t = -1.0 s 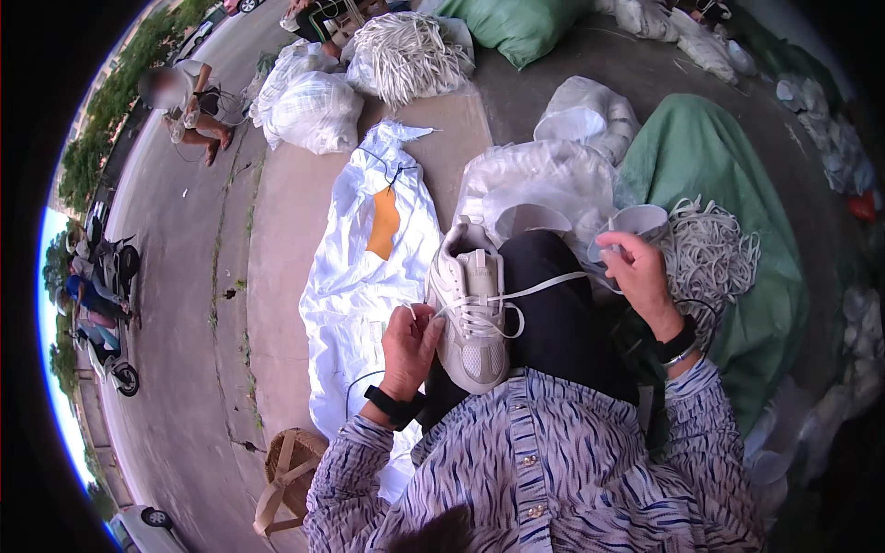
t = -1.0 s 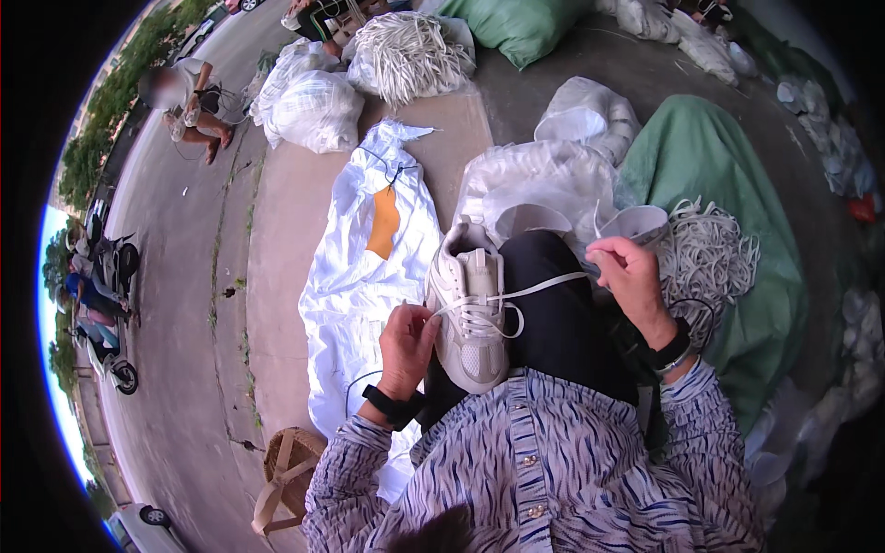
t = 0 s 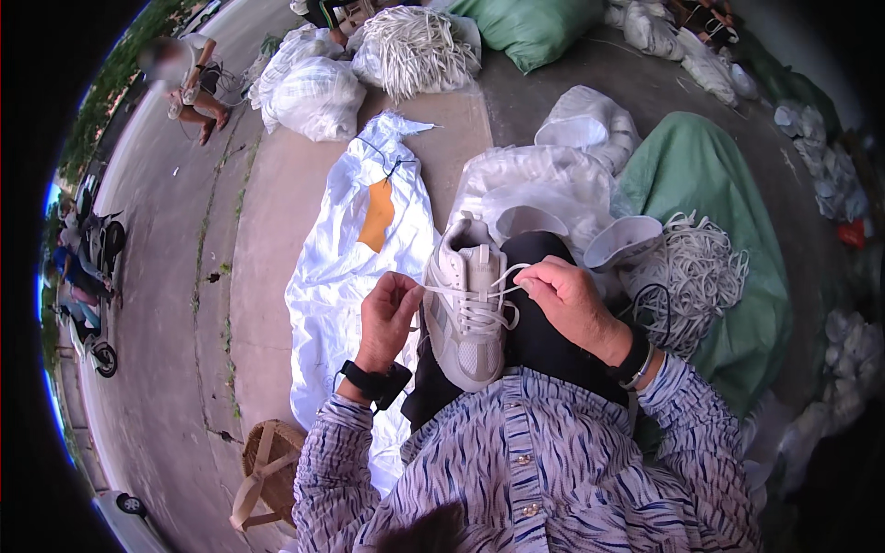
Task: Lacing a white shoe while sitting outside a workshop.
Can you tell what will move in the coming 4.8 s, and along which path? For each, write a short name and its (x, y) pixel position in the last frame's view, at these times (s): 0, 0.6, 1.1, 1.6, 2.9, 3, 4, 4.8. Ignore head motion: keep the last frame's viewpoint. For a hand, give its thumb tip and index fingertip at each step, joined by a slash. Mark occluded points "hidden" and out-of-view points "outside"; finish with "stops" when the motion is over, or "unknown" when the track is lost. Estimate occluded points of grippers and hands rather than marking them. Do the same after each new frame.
left hand: (420, 290)/(414, 290) (411, 286)/(405, 289) (346, 275)/(341, 282) (354, 286)/(349, 292) (422, 295)/(428, 287) (422, 295)/(428, 292) (432, 298)/(436, 304) (440, 294)/(438, 305)
right hand: (523, 290)/(521, 283) (521, 330)/(522, 322) (508, 298)/(512, 287) (512, 299)/(530, 298) (535, 297)/(538, 298) (533, 297)/(535, 298) (518, 293)/(518, 293) (509, 293)/(511, 292)

